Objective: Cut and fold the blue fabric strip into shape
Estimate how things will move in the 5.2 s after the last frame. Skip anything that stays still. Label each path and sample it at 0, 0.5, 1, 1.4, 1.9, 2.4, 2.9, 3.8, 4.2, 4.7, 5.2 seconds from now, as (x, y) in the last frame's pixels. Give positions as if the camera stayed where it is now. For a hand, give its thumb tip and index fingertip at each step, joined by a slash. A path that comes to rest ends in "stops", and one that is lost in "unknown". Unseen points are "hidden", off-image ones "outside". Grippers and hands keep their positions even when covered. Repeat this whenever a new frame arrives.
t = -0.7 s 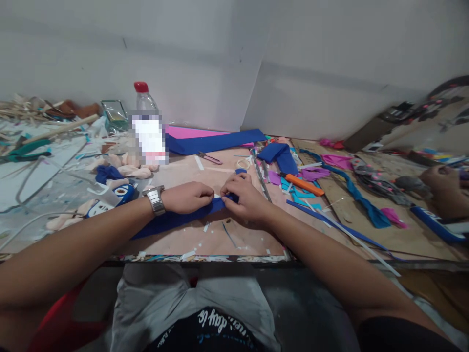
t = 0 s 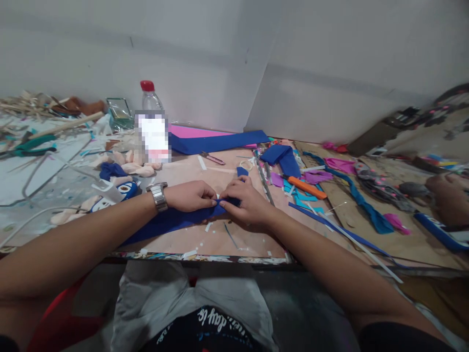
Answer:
long blue fabric strip: (201, 214) (200, 214) (199, 212) (200, 210) (200, 211) (207, 202) (207, 208) (206, 214) (205, 215) (204, 218) (201, 215)
left hand: (217, 205)/(209, 211) (209, 209)/(214, 214) (221, 200)/(213, 208) (220, 199)/(211, 206) (219, 198)/(211, 205) (220, 202)/(216, 207) (222, 201)/(216, 206) (215, 211)/(215, 214) (210, 213)/(215, 217) stops
right hand: (221, 202)/(220, 204) (219, 202)/(215, 202) (220, 200)/(218, 202) (221, 198)/(220, 200) (220, 198)/(220, 199) (222, 201)/(221, 203) (224, 202)/(222, 203) (227, 203)/(226, 205) (225, 204)/(225, 211) (224, 207)/(225, 213) (219, 206)/(218, 209)

